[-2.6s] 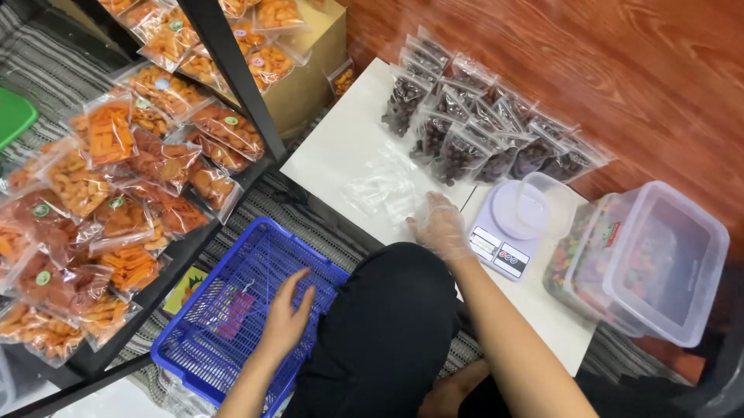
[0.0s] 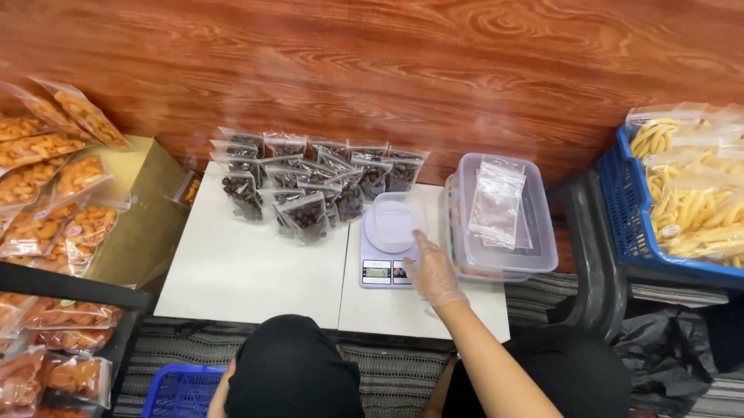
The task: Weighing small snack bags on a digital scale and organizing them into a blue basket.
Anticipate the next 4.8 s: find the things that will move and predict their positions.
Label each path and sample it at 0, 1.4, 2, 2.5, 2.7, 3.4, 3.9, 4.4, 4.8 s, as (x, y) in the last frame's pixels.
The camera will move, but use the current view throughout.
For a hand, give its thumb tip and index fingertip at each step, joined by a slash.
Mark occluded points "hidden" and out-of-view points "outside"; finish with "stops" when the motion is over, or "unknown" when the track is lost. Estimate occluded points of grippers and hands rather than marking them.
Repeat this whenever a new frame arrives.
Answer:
white digital scale: (389, 247) (392, 251) (402, 251) (407, 249) stops
bag of dark chocolate balls: (305, 217) (305, 217) (305, 217) (305, 217) (305, 217) (305, 217) (305, 217) (333, 288) (345, 298)
bag of dark chocolate balls: (348, 197) (348, 197) (348, 197) (348, 197) (348, 197) (356, 228) (358, 235) stops
right hand: (408, 261)/(415, 233) (403, 239)/(417, 229) (430, 226)/(439, 238) (435, 230)/(444, 235) (424, 249)/(439, 249) (416, 309)/(421, 313) (411, 312)/(416, 318) (378, 329)/(386, 328) (362, 306)/(370, 313)

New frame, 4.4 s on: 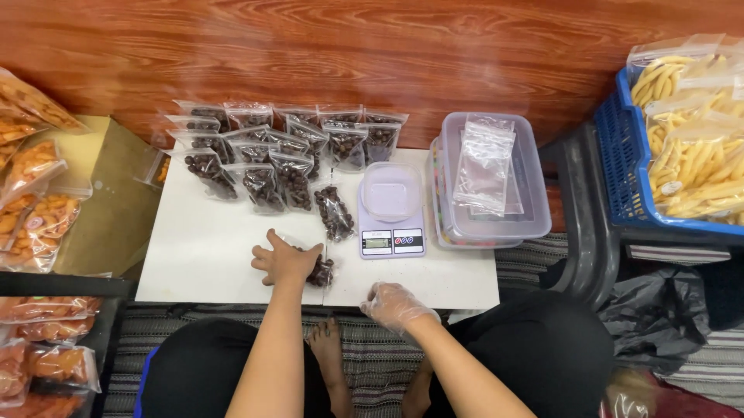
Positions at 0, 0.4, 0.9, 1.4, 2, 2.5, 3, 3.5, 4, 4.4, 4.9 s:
bag of dark chocolate balls: (312, 267) (327, 276) (334, 264) (341, 214) (334, 208) stops
bag of dark chocolate balls: (334, 212) (334, 212) (334, 212) (314, 210) (291, 207) (298, 237) (289, 229) (287, 218) (295, 223) (301, 225) (299, 217)
bag of dark chocolate balls: (262, 187) (262, 187) (262, 187) (262, 187) (262, 187) (262, 187) (227, 245) (228, 203) (221, 215) (218, 219) (215, 230)
bag of dark chocolate balls: (209, 172) (209, 172) (209, 172) (209, 172) (209, 172) (209, 172) (176, 218) (159, 196) (118, 179) stops
bag of dark chocolate balls: hidden hidden hidden hidden (208, 158) (208, 158) (208, 158) (208, 158) (208, 158) (208, 158) (174, 176)
left hand: (319, 247)/(274, 235) (318, 244)/(297, 242) (316, 228)/(321, 236) (323, 214)/(310, 221) (312, 226)/(314, 224) (227, 269)/(189, 212) (246, 263)/(199, 222) (240, 221)/(208, 194) (233, 229)/(198, 208) (205, 223)/(182, 209) (188, 191)/(152, 166)
right hand: (360, 306)/(369, 304) (341, 284)/(353, 289) (343, 272)/(353, 274) (343, 234)/(344, 245) (332, 250)/(332, 250) (300, 291)/(310, 289) (276, 258)/(292, 210) (268, 242)/(281, 196) (269, 240)/(286, 225) (287, 264)/(296, 241) (285, 253)/(295, 224)

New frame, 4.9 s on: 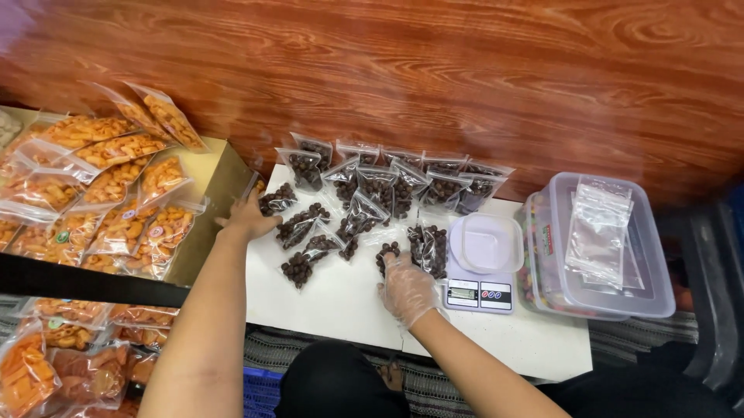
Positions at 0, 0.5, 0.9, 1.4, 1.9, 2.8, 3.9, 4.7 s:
bag of dark chocolate balls: (387, 255) (385, 262) (386, 268) (414, 245) (441, 223) (441, 230) stops
bag of dark chocolate balls: (308, 258) (308, 258) (308, 258) (308, 258) (324, 244) (317, 234) (317, 234) (307, 231)
bag of dark chocolate balls: (277, 202) (282, 201) (278, 205) (269, 220) (302, 262) (296, 235) (295, 241) (282, 264)
bag of dark chocolate balls: (359, 222) (359, 222) (359, 222) (359, 222) (359, 222) (359, 222) (350, 261) (323, 237)
left hand: (286, 218)/(255, 189) (289, 217)/(267, 201) (291, 219)/(259, 198) (284, 231)/(262, 227) (317, 285)/(293, 253) (305, 254)/(288, 221) (297, 257)/(285, 226) (292, 281)/(272, 253)
right hand: (378, 293)/(390, 264) (375, 284)/(391, 262) (381, 288)/(399, 267) (429, 226)/(435, 210) (407, 258)/(414, 236) (375, 310)/(373, 314) (377, 250)/(368, 247) (322, 227)/(324, 210)

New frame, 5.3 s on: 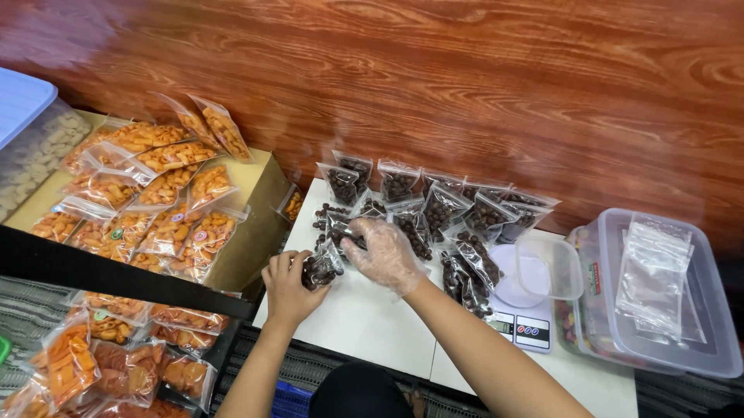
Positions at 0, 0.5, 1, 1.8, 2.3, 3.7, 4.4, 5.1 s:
empty blue plastic basket: (291, 401) (291, 401) (291, 401) (291, 401) (291, 401) outside outside outside
bag of dark chocolate balls: (321, 267) (365, 221) (374, 214) (363, 213) stops
left hand: (327, 284)/(309, 255) (360, 249)/(356, 212) (364, 233)/(359, 217) (346, 230)/(335, 220) (328, 246)/(318, 236) outside outside outside
right hand: (345, 245)/(351, 233) (378, 224)/(391, 215) (374, 254)/(388, 222) (359, 257)/(371, 229) (364, 263)/(371, 225) (320, 417)/(317, 381) outside (382, 409)/(393, 412)

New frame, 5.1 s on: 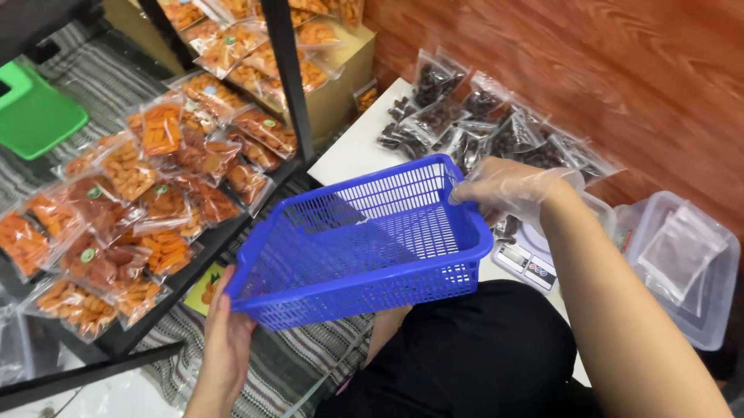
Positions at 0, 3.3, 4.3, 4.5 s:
empty blue plastic basket: (358, 246) (397, 193) stops
bag of dark chocolate balls: hidden (586, 199) (517, 142) (514, 157)
left hand: (220, 291)/(233, 263) (351, 278)/(340, 233) (529, 178)/(514, 142) (517, 182)/(511, 151)
right hand: (450, 203)/(450, 217) (601, 199)/(595, 149) (523, 241)/(525, 216) (515, 233)/(522, 204)

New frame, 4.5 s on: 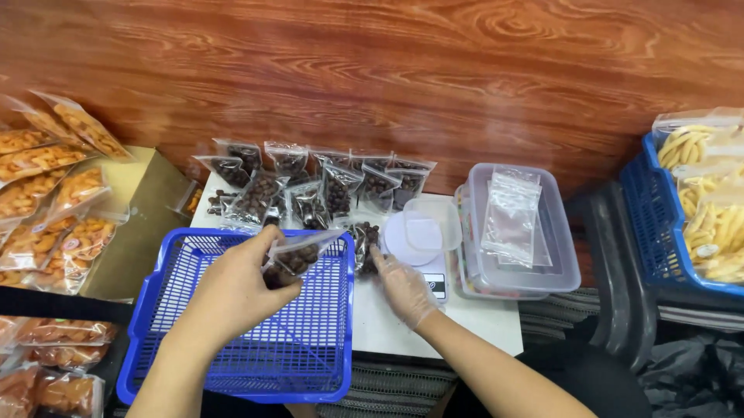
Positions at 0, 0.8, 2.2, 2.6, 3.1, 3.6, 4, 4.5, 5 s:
bag of dark chocolate balls: (295, 258) (370, 268) (358, 264) (381, 295) (379, 291) (389, 302) (430, 223) (433, 222) (439, 243)
left hand: (304, 290)/(288, 256) (358, 294)/(364, 255) (358, 296)/(347, 256) (395, 313)/(386, 285) (392, 314)/(386, 278) (402, 323)/(398, 285) (348, 269)/(339, 265) (319, 243)/(318, 281) (369, 264)/(343, 215)
right hand: (382, 278)/(374, 247) (401, 283)/(388, 243) (433, 243)/(418, 226) (407, 257)/(403, 252) (402, 252)/(406, 254) (422, 228)/(428, 254) (458, 220)/(455, 212) (448, 231)/(443, 227) (453, 223)/(444, 206)

